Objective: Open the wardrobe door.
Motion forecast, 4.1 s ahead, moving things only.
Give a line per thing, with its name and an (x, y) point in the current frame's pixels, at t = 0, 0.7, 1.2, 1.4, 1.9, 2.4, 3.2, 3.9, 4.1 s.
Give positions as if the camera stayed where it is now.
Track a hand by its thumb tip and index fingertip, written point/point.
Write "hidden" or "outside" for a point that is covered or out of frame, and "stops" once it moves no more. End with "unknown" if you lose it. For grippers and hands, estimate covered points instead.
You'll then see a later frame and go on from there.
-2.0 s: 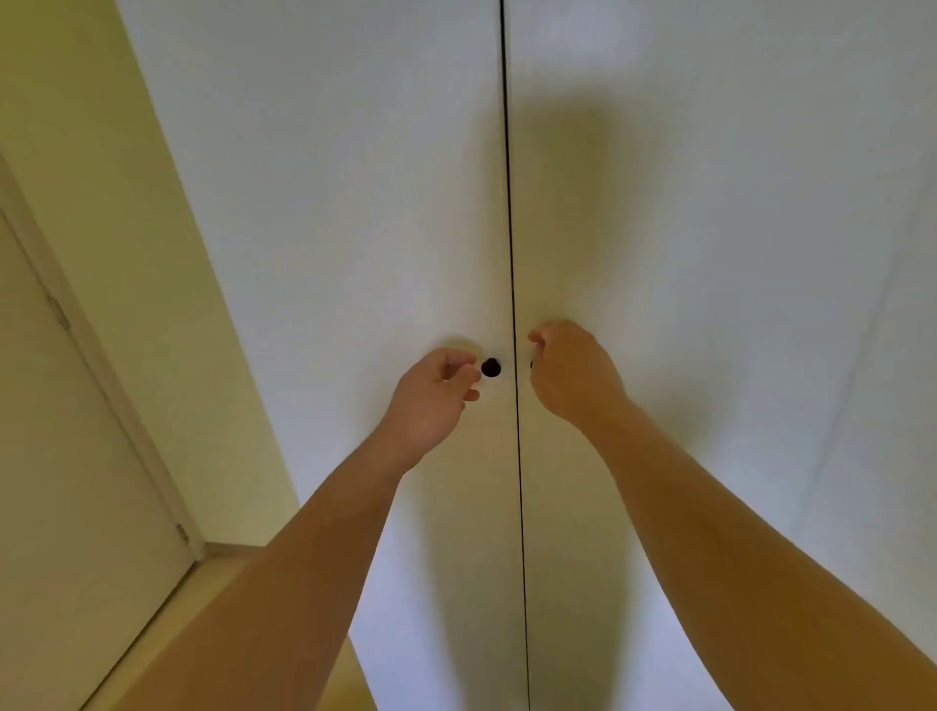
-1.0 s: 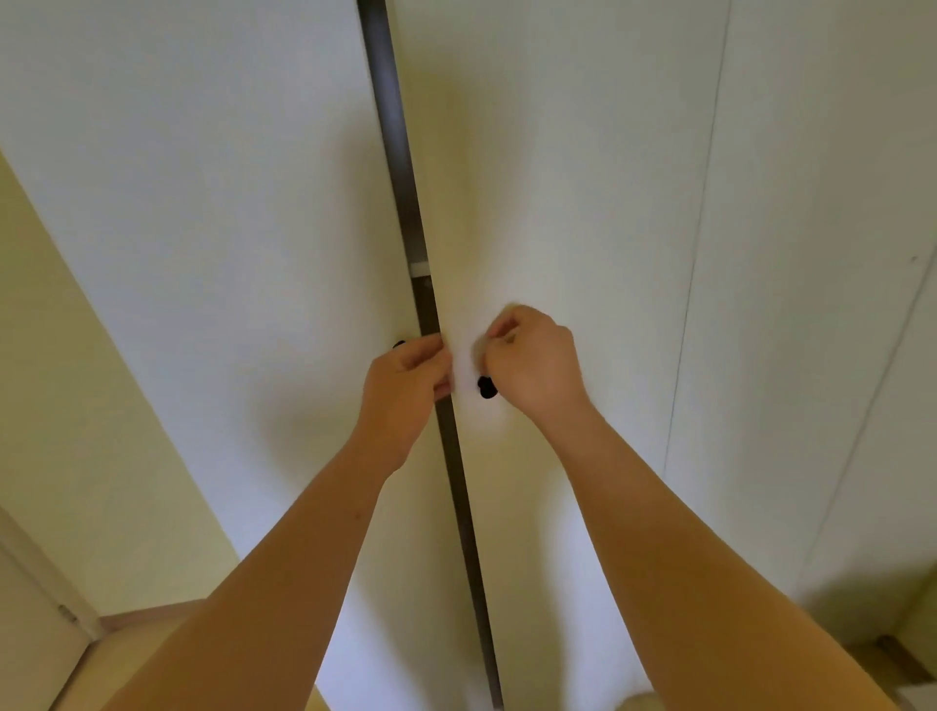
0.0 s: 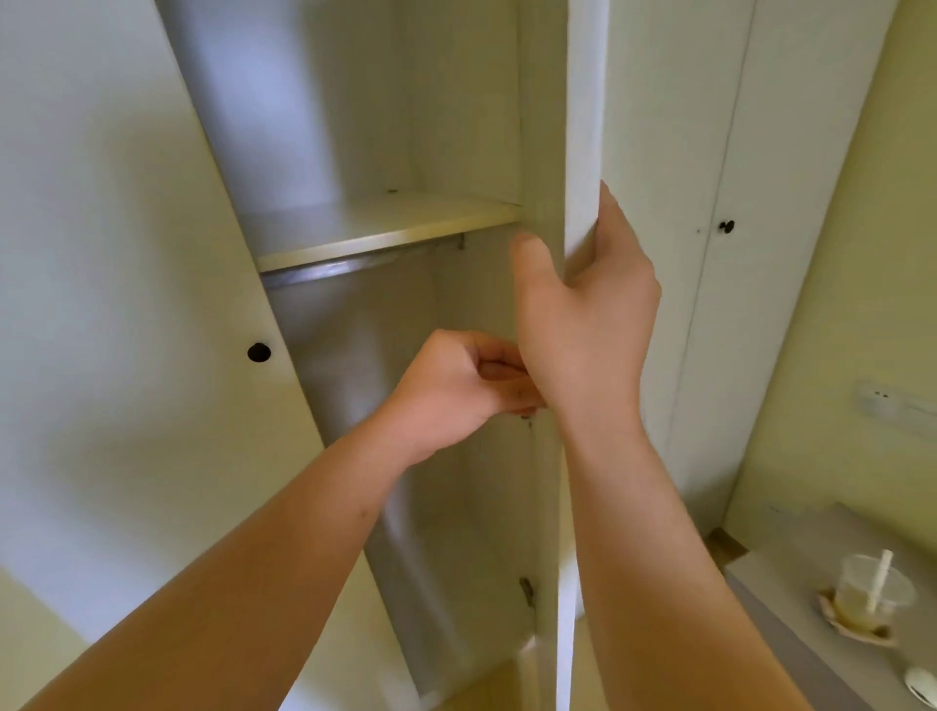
white wardrobe door with black knob: (564, 323) (653, 326) (666, 309) (666, 309) (666, 309) (666, 309) hidden hidden hidden
white wardrobe door with black knob: (132, 381) (132, 381) (132, 381) (132, 381) (112, 382) (106, 454) (11, 522) outside outside
left hand: (536, 406)/(536, 392) (634, 364)/(660, 315) (420, 417)/(443, 397) (325, 437)/(343, 409) (226, 456)/(209, 415) (308, 463)/(189, 427) (190, 576)/(157, 555) outside outside
right hand: (538, 240)/(557, 191) (786, 229)/(827, 202) (467, 307)/(465, 273) (344, 326)/(334, 314) (254, 332)/(258, 340) (227, 379)/(253, 393) (20, 533)/(121, 525) outside outside

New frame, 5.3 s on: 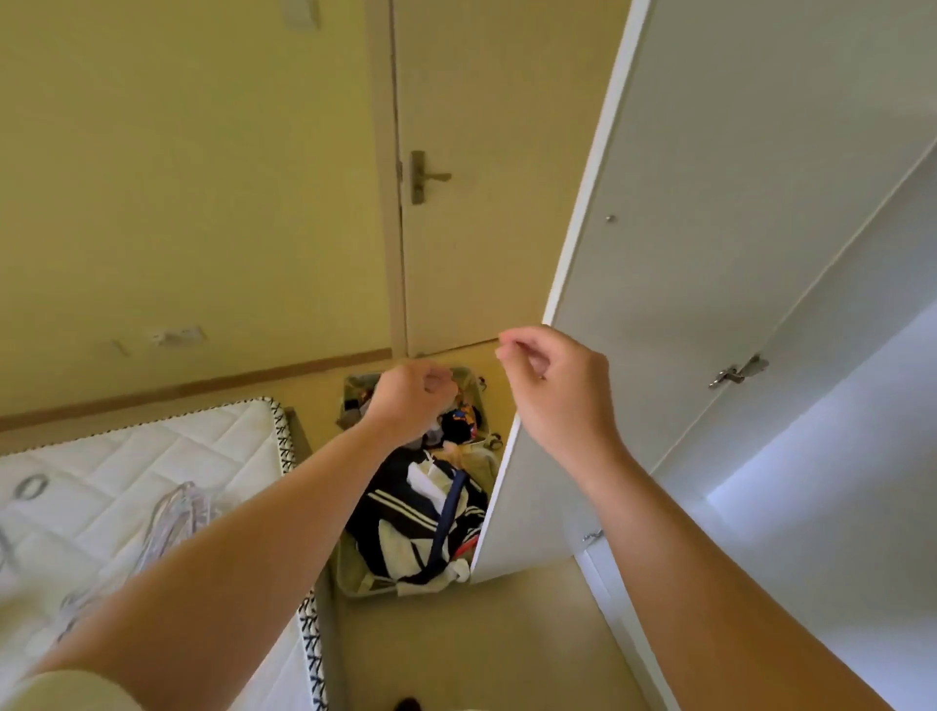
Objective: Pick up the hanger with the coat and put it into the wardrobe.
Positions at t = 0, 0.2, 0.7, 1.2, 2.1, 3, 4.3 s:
white wire hanger: hidden hidden hidden hidden (155, 595) (162, 599) (319, 467)
left hand: (454, 389)/(452, 381) (364, 503)/(374, 501) (197, 593)/(213, 592) (199, 584)/(189, 584) (183, 601)/(183, 606) (121, 614)/(127, 620) (296, 502)/(291, 452)
right hand: (512, 345)/(499, 335) (397, 419)/(385, 427) (263, 492)/(259, 507) (247, 514)/(240, 522) (249, 518)/(247, 523) (226, 539)/(225, 545) (379, 489)/(364, 455)

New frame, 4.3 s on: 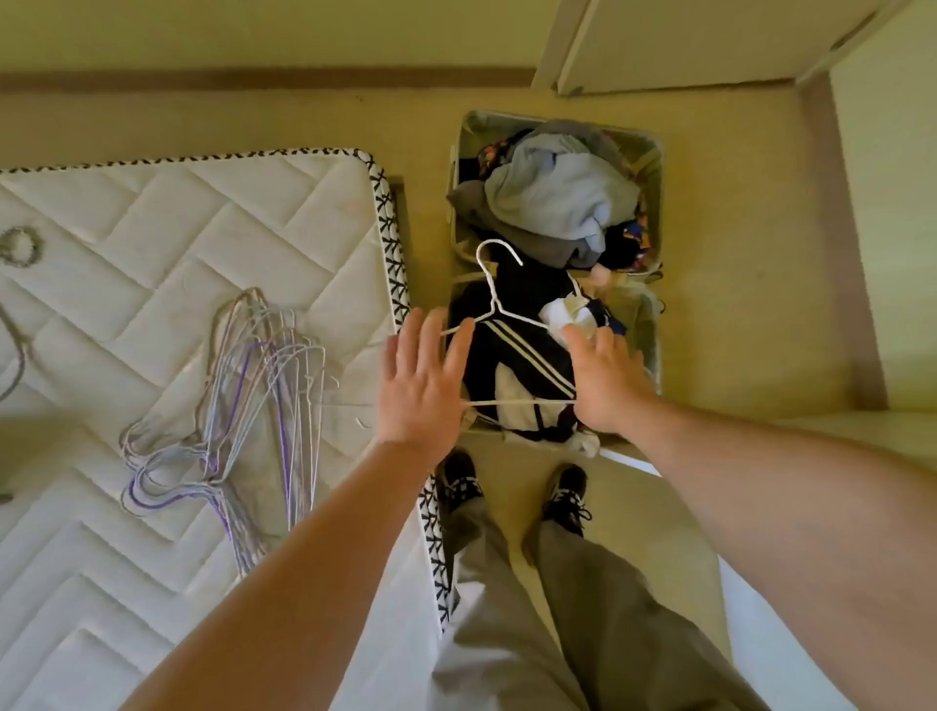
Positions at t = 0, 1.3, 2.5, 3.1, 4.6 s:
white wire hanger: (498, 344) (557, 295) hidden hidden hidden
white and navy zip jacket: (549, 344) (576, 355) (809, 196) outside outside
left hand: (459, 400)/(459, 316) (531, 365)/(553, 360) outside unknown
right hand: (590, 406)/(569, 334) (584, 388)/(582, 391) unknown

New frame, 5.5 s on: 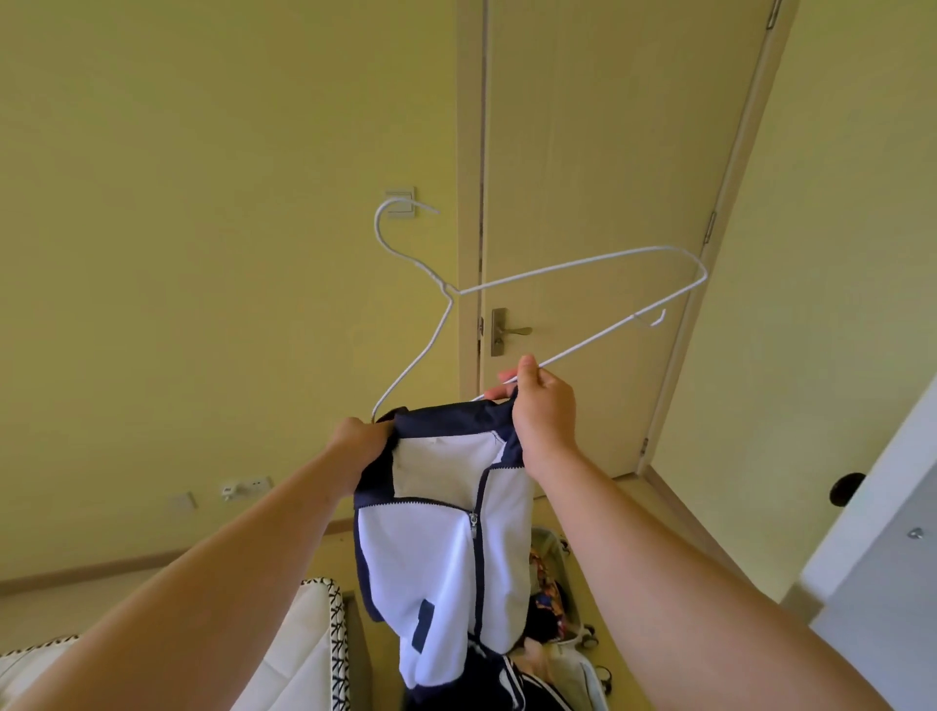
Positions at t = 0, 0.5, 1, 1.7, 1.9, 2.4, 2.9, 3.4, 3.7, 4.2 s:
white wire hanger: (490, 330) (523, 316) (505, 342) (458, 364) (434, 376) (423, 389) (398, 391) (389, 406) (387, 406) (377, 398)
white and navy zip jacket: (447, 535) (461, 556) (474, 550) (461, 534) (468, 538) (470, 530) (457, 516) (424, 533) (410, 529) (419, 508)
left hand: (400, 423)/(379, 443) (372, 459)/(406, 458) (358, 453)/(404, 425) (404, 327)/(423, 373) (383, 365)/(392, 379) (369, 376)/(375, 386) (376, 369)/(381, 386) (352, 354)/(356, 371) (356, 346)/(361, 366) (338, 356)/(337, 343)
right hand: (530, 358)/(499, 383) (550, 361)/(513, 379) (540, 365)/(513, 397) (475, 400)/(471, 414) (495, 411)/(505, 379) (529, 362)/(523, 357) (502, 342)/(490, 373) (509, 431)/(500, 435) (532, 426)/(532, 435) (461, 383)/(473, 433)

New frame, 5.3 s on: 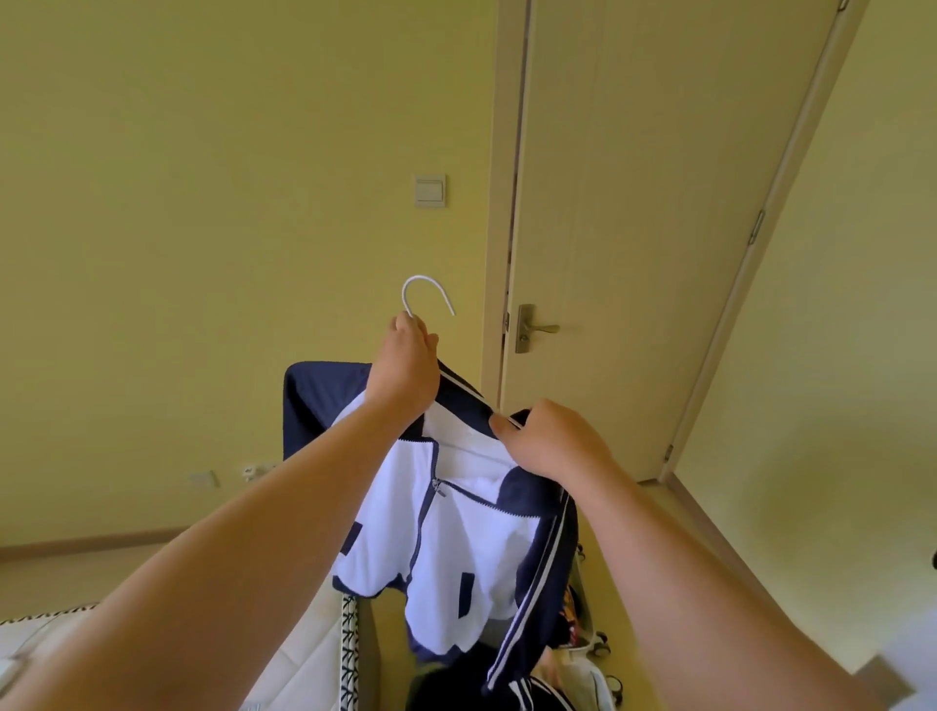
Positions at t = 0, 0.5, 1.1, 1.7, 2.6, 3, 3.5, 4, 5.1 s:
white wire hanger: (427, 388) (447, 383) (450, 397) (461, 391) (473, 395) (493, 397) (495, 389) (502, 392) (467, 367)
white and navy zip jacket: (432, 513) (455, 505) (477, 545) (463, 528) (444, 523) (463, 526) (499, 529) (499, 542) (444, 509)
left hand: (426, 331)/(419, 334) (482, 356)/(443, 328) (398, 413)/(416, 391) (409, 379)/(425, 387) (448, 369)/(440, 385) (439, 375)/(433, 381) (427, 410)/(450, 389) (449, 414)/(444, 411) (410, 371)/(429, 370)
right hand: (499, 416)/(525, 442) (515, 405)/(517, 422) (565, 422)/(555, 411) (565, 417)/(563, 417) (558, 437)/(557, 441) (533, 405)/(537, 418) (537, 392)/(544, 404) (540, 391)/(553, 407) (537, 401)/(514, 393)

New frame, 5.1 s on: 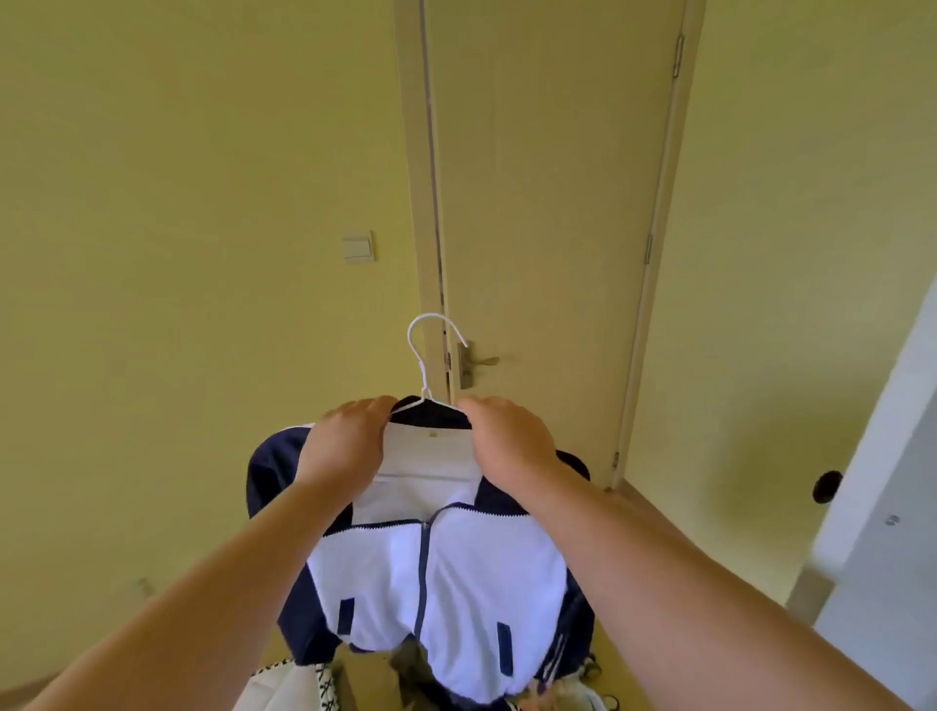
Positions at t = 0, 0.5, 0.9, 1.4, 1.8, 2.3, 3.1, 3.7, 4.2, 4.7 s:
white wire hanger: (426, 408) (426, 404) (458, 439) hidden hidden hidden hidden hidden hidden hidden
white and navy zip jacket: (425, 550) (423, 561) outside hidden hidden hidden hidden hidden hidden hidden
left hand: (371, 420)/(389, 417) (382, 427)/(421, 402) (392, 416)/(415, 423) outside unknown
right hand: (495, 429)/(473, 425) (506, 439)/(480, 428) (523, 482)/(492, 433) outside unknown

